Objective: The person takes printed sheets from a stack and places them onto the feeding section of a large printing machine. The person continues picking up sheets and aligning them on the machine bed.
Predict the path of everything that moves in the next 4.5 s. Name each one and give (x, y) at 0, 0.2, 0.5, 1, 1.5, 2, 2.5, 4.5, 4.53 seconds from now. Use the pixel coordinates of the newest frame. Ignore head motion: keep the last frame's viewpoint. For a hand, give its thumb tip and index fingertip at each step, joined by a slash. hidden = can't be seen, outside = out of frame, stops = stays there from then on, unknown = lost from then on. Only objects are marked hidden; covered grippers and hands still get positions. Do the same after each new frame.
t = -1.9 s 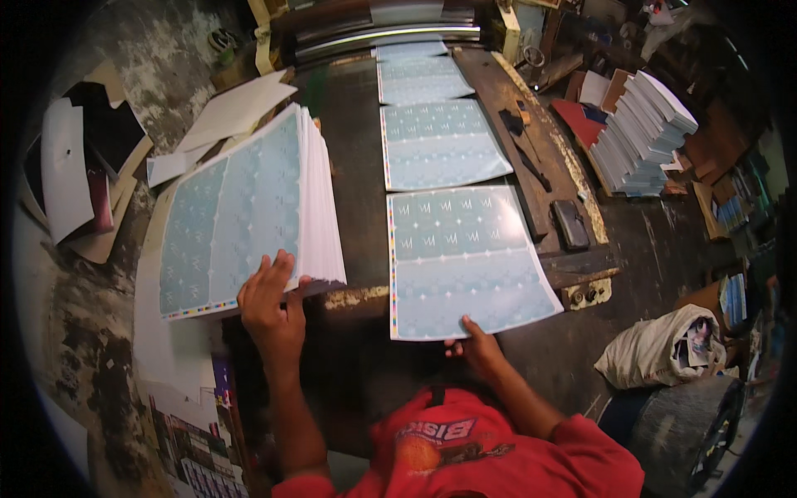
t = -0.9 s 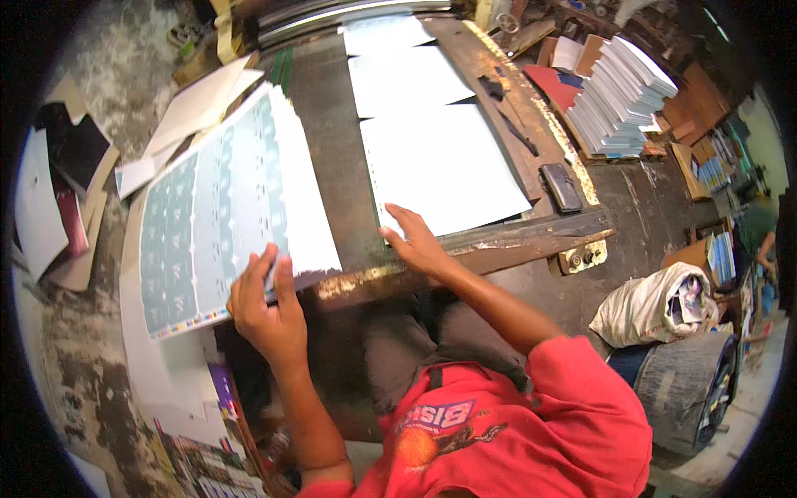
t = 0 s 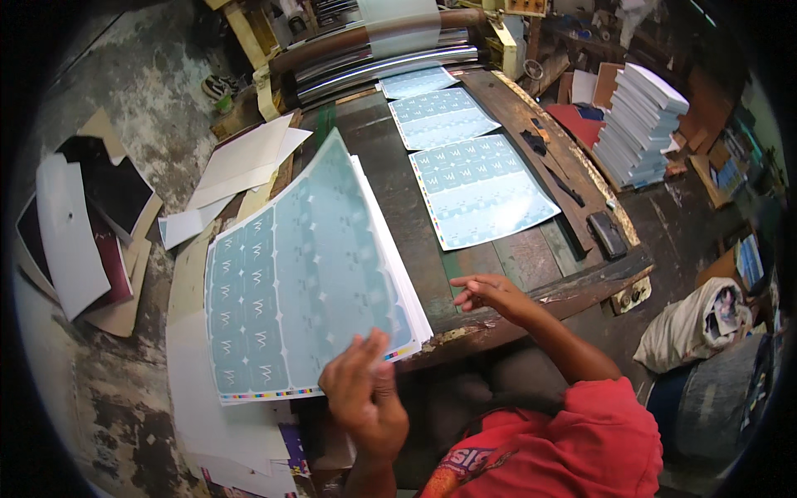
teal printed sheet: (305, 280) (428, 245) (490, 243) (535, 248) (522, 217) (490, 77) stops
teal printed sheet: hidden (247, 315) (247, 315) (321, 284) (316, 282) (469, 247) (530, 296) (487, 187) (487, 184)
teal printed sheet: hidden hidden hidden hidden hidden (281, 331) (281, 331) (324, 275) (326, 271)
left hand: (384, 361)/(378, 341) (468, 388)/(467, 366) (446, 360)/(408, 320) (396, 355)/(376, 342) (386, 356)/(372, 345) (477, 381)/(469, 364) outside/(654, 423) (358, 361)/(354, 350) (355, 362)/(353, 350)
right hand: (472, 286)/(453, 283) (530, 310)/(473, 297) (514, 312)/(503, 318) (522, 300)/(504, 313) (508, 265)/(487, 279) (538, 274)/(497, 269) (537, 347)/(525, 355) (478, 196)/(491, 181) (480, 195)/(492, 181)

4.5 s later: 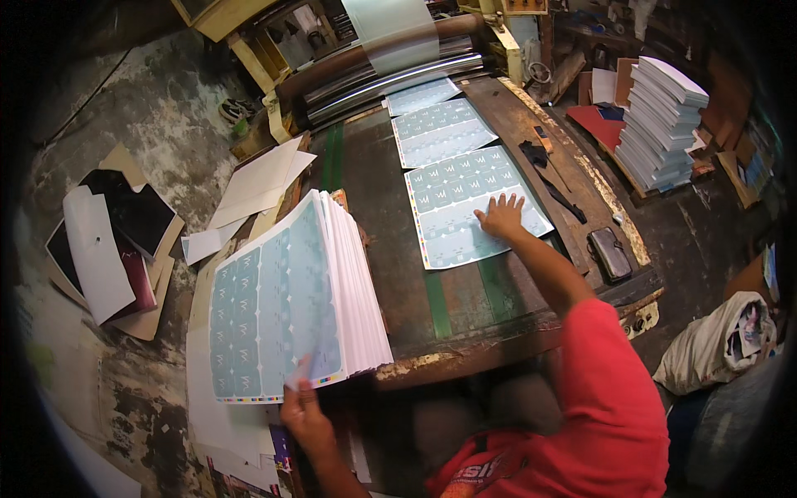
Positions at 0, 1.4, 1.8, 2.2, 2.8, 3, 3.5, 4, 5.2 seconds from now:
teal printed sheet: (473, 207) (406, 174) stops
teal printed sheet: (274, 305) (482, 253) (476, 235) (393, 139) stops
teal printed sheet: hidden (262, 320) (242, 319) (424, 314) (490, 330) (480, 308) (374, 151) stops
teal printed sheet: hidden hidden (267, 320) (267, 320) (267, 320) (265, 320) (258, 326) (254, 329) (495, 309)
left hand: (304, 380)/(309, 369) (326, 369)/(330, 358) (293, 378)/(304, 364) (451, 427)/(435, 395) (349, 377)/(335, 361) (336, 370)/(333, 360) (332, 360)/(321, 353) (347, 369)/(326, 355) (356, 381)/(330, 355)
right hand: (474, 217)/(489, 201) (503, 292)/(482, 306) (497, 285)/(484, 290) (501, 352)/(491, 346) (517, 365)/(502, 374) (522, 336)/(501, 349) (473, 374)/(456, 374) (404, 454)/(403, 478) (512, 358)/(498, 365)

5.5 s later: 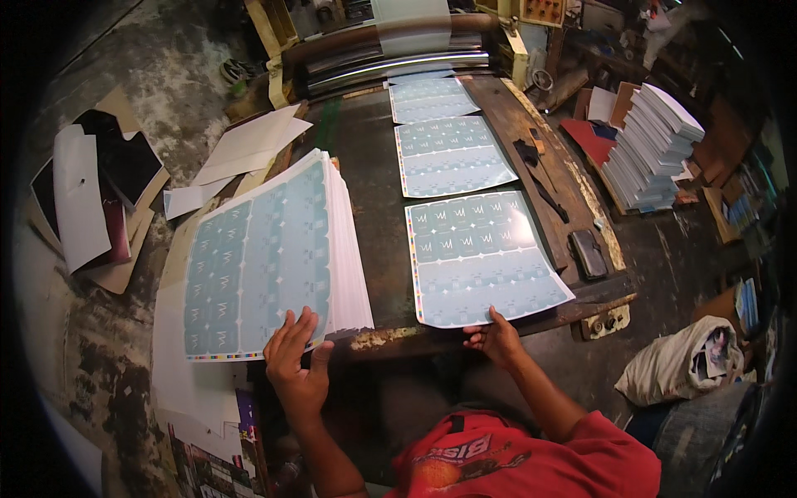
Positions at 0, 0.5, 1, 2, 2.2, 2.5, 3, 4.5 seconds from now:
teal printed sheet: (479, 258) (474, 235) (440, 173) stops
teal printed sheet: (255, 264) (283, 255) (472, 298) (480, 289) (473, 278) (467, 270) stops
teal printed sheet: hidden hidden (253, 265) (241, 273) (234, 276) (240, 277) (283, 299) (480, 251)
left hand: (326, 337)/(314, 319) (323, 352)/(330, 337) (368, 348)/(327, 316) (338, 327)/(317, 307) (329, 324)/(317, 306) (306, 326)/(304, 319) (356, 389)/(355, 372) (331, 353)/(326, 331)
right hand: (493, 308)/(470, 320) (491, 298)/(478, 293) (490, 349)/(481, 350) (509, 313)/(485, 323) (508, 299)/(482, 308) (493, 305)/(475, 306) (416, 269)/(386, 277) (492, 297)/(468, 307)

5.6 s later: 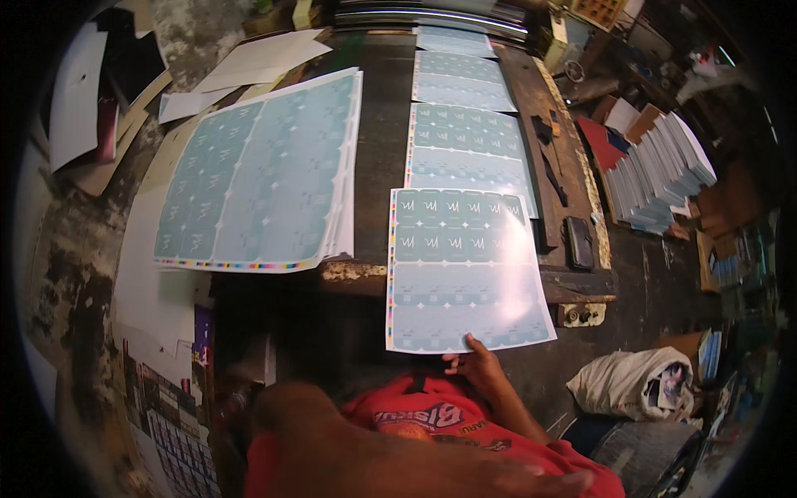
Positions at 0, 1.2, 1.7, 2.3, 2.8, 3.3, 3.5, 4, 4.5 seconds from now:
teal printed sheet: (463, 268) (487, 213) (510, 73) stops
teal printed sheet: (255, 181) (255, 181) (255, 181) (277, 159) (262, 158) (451, 183) (477, 215) (477, 178) (489, 78)
teal printed sheet: hidden hidden hidden hidden hidden (260, 161) (260, 161) (255, 162) (392, 172)
left hand: outside (611, 386)/(619, 372) (622, 408)/(626, 386) (324, 266)/(303, 232) (245, 256)/(263, 245) (387, 328)/(378, 287) (333, 287)/(310, 247) (299, 276)/(295, 260) (360, 322)/(382, 303)
right hand: (472, 336)/(454, 343) (480, 288)/(467, 278) (601, 328)/(574, 316) (627, 416)/(609, 422) (469, 278)/(462, 280) (468, 257)/(456, 255) (462, 275)/(453, 278) (472, 217)/(453, 224) (493, 232)/(450, 226)

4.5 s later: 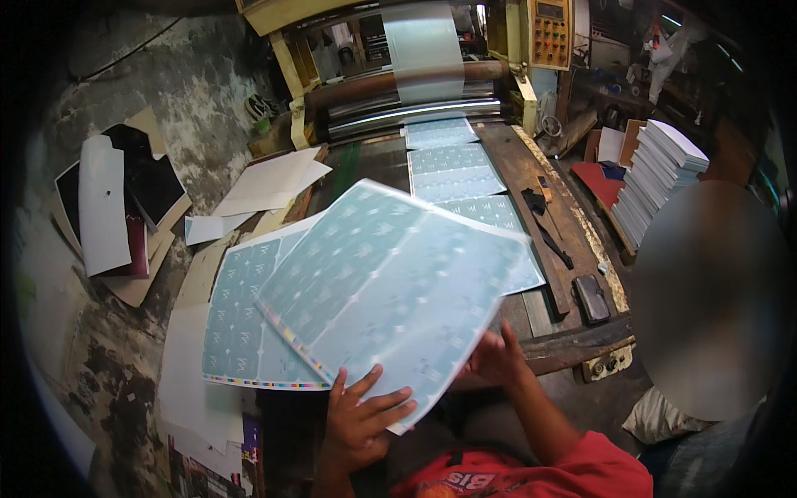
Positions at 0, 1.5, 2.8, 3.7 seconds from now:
teal printed sheet: (392, 299) (440, 147) stops
teal printed sheet: (243, 317) (408, 305) (513, 334) (484, 279)
teal printed sheet: hidden (252, 311) (252, 311) (294, 297)
left hand: (388, 419)/(404, 402) (411, 429)/(412, 420) (331, 353)/(324, 345) (338, 366)/(337, 353)
right hand: (496, 321)/(459, 323) (503, 367)/(478, 352) (496, 386)/(480, 387) (438, 294)/(438, 270)

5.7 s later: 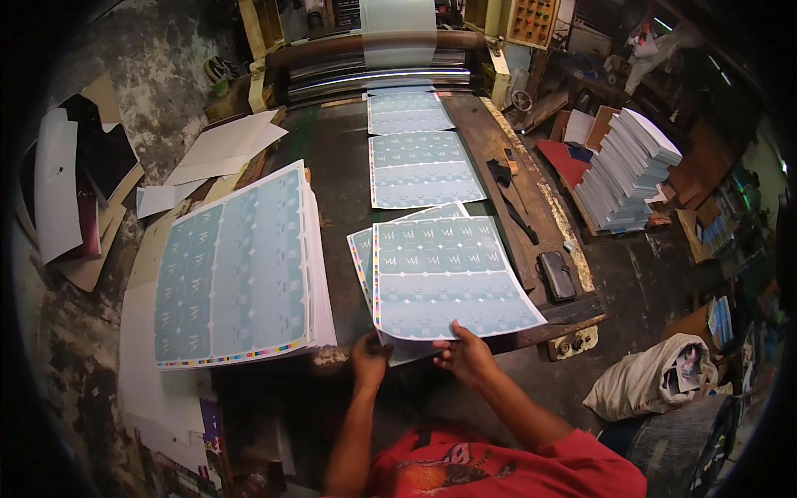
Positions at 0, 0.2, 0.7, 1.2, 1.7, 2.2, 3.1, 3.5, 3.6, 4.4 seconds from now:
teal printed sheet: (448, 274) (444, 250) (438, 219) (479, 182) stops
teal printed sheet: (366, 268) (429, 341) (438, 354) (462, 342) (455, 294) (459, 266) (445, 191) stops
teal printed sheet: (230, 274) (230, 274) (230, 274) (230, 274) (230, 274) (230, 274) (231, 269) (410, 288) (435, 306) (439, 266)
left hand: (388, 346)/(374, 333) (378, 380)/(368, 364) (378, 420)/(369, 402) (388, 412)/(378, 395) (382, 349)/(377, 341) (398, 329)/(381, 304) (242, 374)/(257, 351) (352, 394)/(319, 351) (325, 371)/(293, 336) (256, 367)/(265, 353)
right hand: (457, 322)/(442, 333) (452, 295)/(433, 310) (445, 257)/(424, 271) (470, 418)/(367, 407) outside outside (451, 365)/(412, 350) (445, 352)/(430, 357) (445, 364)/(432, 370) (455, 326)/(443, 327)

